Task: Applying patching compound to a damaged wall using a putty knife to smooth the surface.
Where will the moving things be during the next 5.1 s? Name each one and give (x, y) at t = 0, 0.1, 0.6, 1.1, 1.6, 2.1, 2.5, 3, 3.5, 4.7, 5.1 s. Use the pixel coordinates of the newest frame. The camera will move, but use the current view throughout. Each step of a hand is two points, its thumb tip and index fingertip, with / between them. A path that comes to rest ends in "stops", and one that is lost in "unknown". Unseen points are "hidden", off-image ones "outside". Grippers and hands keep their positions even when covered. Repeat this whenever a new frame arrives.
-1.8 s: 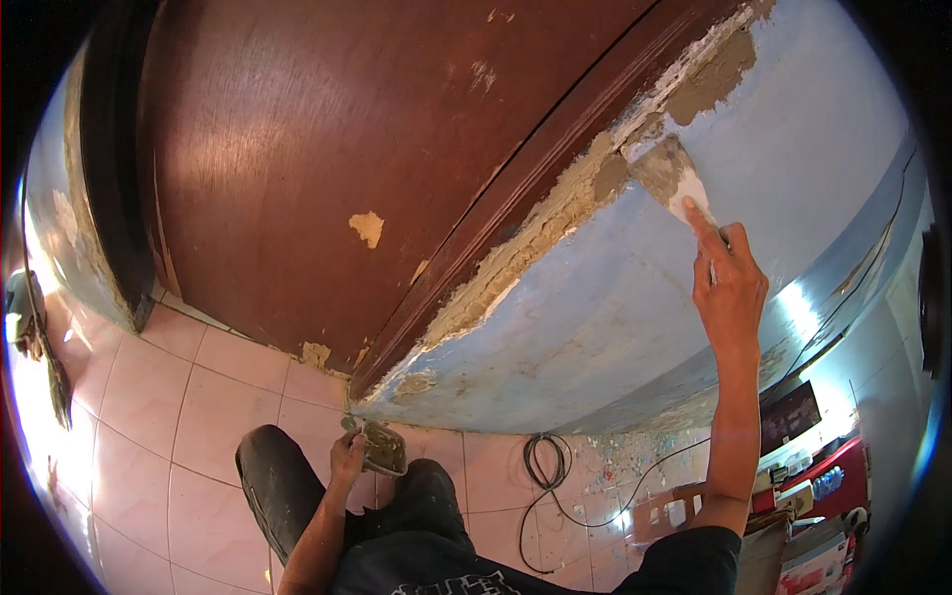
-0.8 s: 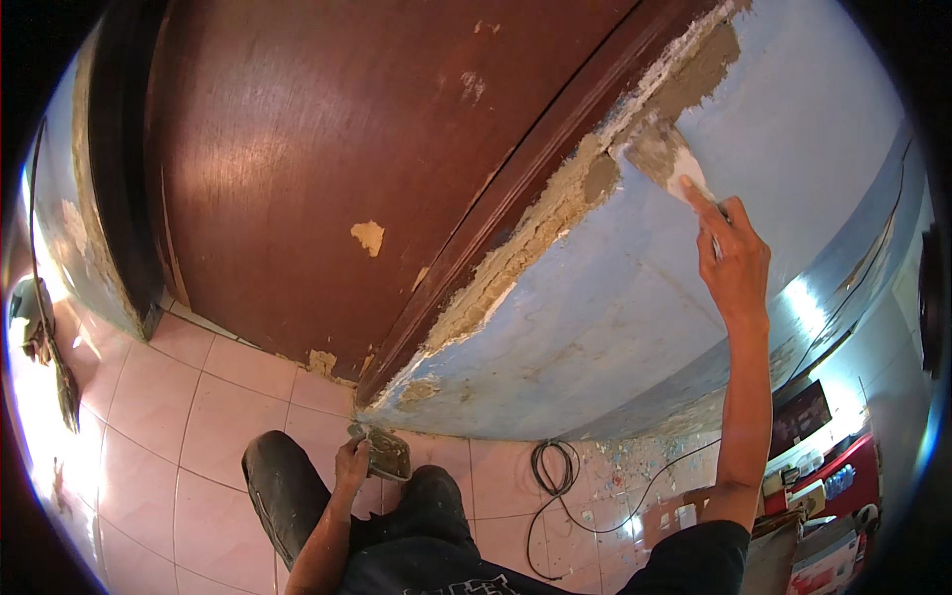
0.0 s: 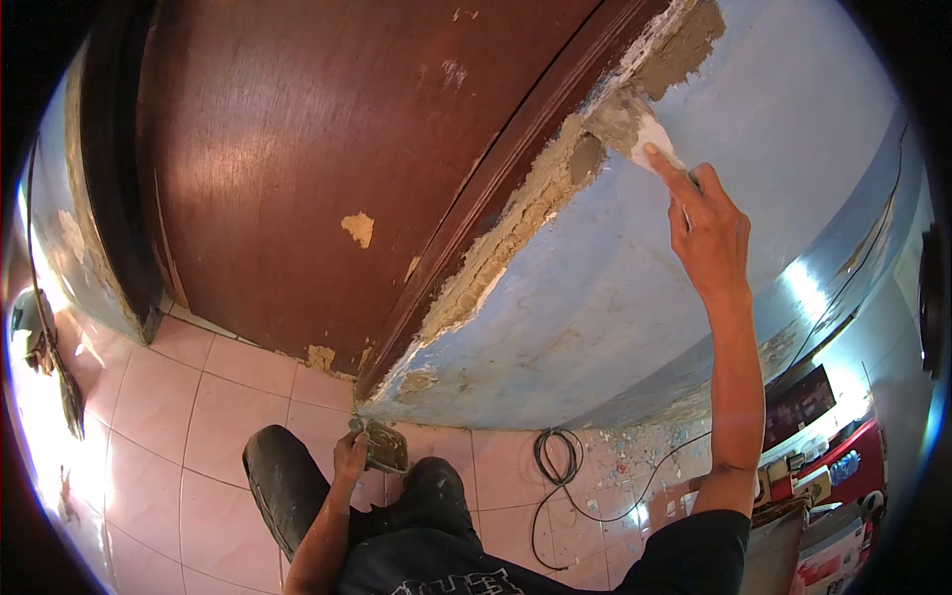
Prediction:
putty knife with white handle: (643, 138) (648, 146) (588, 205) (624, 245) (607, 202) (608, 185) (608, 188) (635, 219) (493, 381) (410, 451) (411, 457)
small plastic tub of patching compound: (384, 445) (381, 446) (381, 450) (386, 450) (386, 450) (385, 449) (382, 449) (384, 448) (378, 408) (384, 430) (393, 434)
left hand: (363, 436)/(364, 432) (360, 437)/(361, 432) (359, 439)/(356, 432) (361, 439)/(362, 434) (362, 438)/(364, 435) (359, 437)/(361, 434) (360, 435)/(361, 433) (360, 435)/(365, 436) (342, 409)/(351, 397) (362, 440)/(352, 413) (376, 445)/(361, 416)
right hand: (686, 203)/(658, 156) (688, 213)/(662, 167) (612, 252)/(592, 218) (643, 290)/(625, 256) (635, 255)/(614, 219) (637, 245)/(615, 207) (639, 249)/(617, 206) (657, 274)/(640, 233) (523, 412)/(516, 399) (439, 466)/(438, 464) (434, 468)/(431, 468)

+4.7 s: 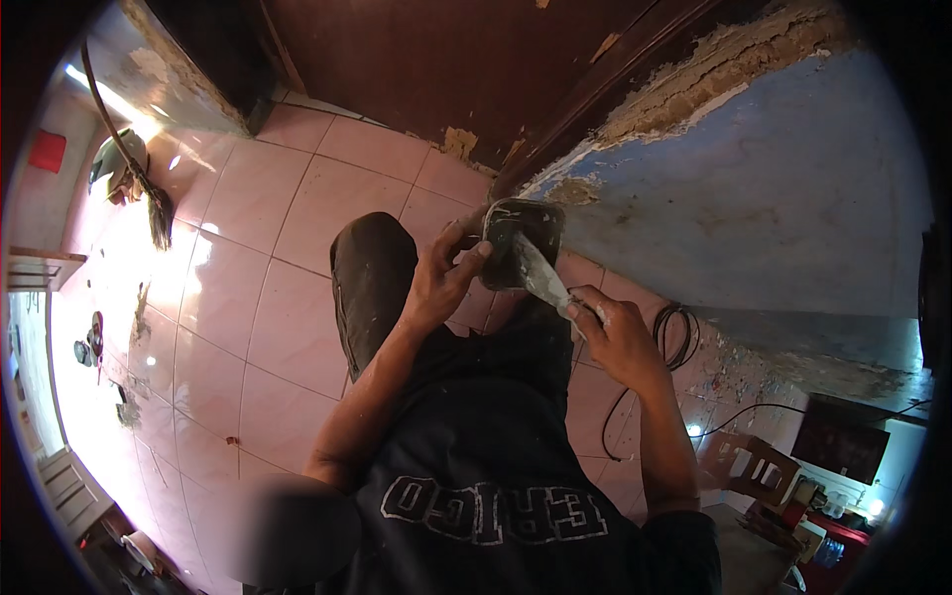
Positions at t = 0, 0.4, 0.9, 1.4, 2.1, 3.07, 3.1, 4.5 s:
putty knife with white handle: (544, 278) (543, 286) (580, 290) (824, 131) (822, 94) (869, 133) (865, 118) (874, 138)
left hand: (489, 248)/(486, 211) (504, 258)/(496, 217) (491, 236)/(488, 209) (484, 251)/(481, 228) stops
right hand: (573, 310)/(571, 306) (566, 310)/(561, 309) (613, 311)/(584, 319) (834, 195)/(842, 154) (830, 171)/(837, 118) (864, 204)/(876, 152) (864, 197)/(876, 143) (878, 203)/(882, 163)

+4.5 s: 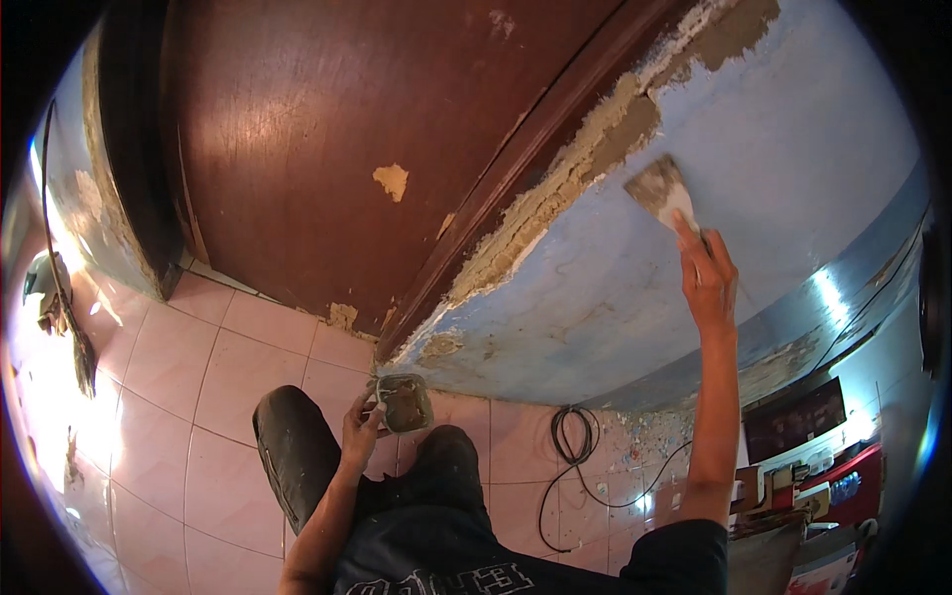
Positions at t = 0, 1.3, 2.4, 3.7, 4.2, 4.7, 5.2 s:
putty knife with white handle: (671, 202) (679, 182) (696, 193) (609, 191) (630, 256) (622, 200) (667, 235)
right hand: (689, 249)/(679, 220) (692, 231)/(684, 195) (703, 247)/(696, 209) (640, 234)/(620, 203) (644, 288)/(646, 261) (641, 224)/(637, 243) (680, 287)/(680, 254)

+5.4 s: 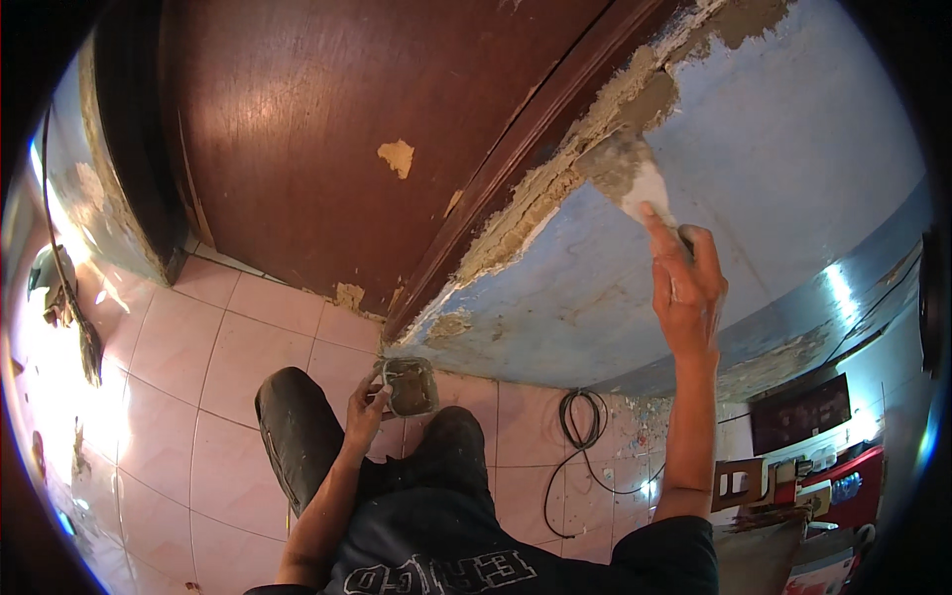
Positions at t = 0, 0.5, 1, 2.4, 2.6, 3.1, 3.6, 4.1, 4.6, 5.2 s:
putty knife with white handle: (640, 189) (646, 194) (647, 168) (447, 376) (443, 381) (443, 393) (435, 413) (468, 396) (599, 231) (605, 210)
left hand: (388, 388)/(383, 369) (388, 389)/(382, 369) (389, 389)/(383, 368) (387, 393)/(372, 353) (390, 396)/(376, 357) (400, 402)/(383, 364) (404, 407)/(388, 368) (391, 396)/(377, 368) (389, 397)/(382, 371) (388, 399)/(380, 375)
right hand: (662, 252)/(653, 209) (670, 256)/(654, 215) (668, 231)/(651, 193) (475, 407)/(475, 393) (468, 407)/(466, 392) (471, 418)/(467, 410) (457, 424)/(445, 430) (500, 412)/(472, 415) (622, 276)/(617, 247) (635, 261)/(621, 224)

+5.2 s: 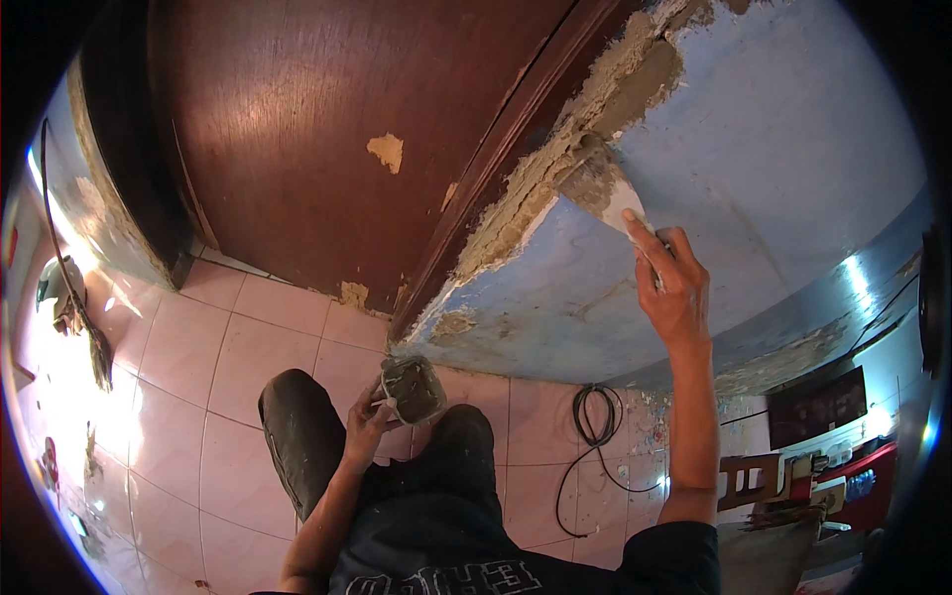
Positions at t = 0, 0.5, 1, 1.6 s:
putty knife with white handle: (613, 201) (607, 179) (647, 209) (658, 195)
right hand: (647, 256)/(630, 216) (646, 250)/(625, 203) (673, 267)/(661, 224) (684, 248)/(670, 211)

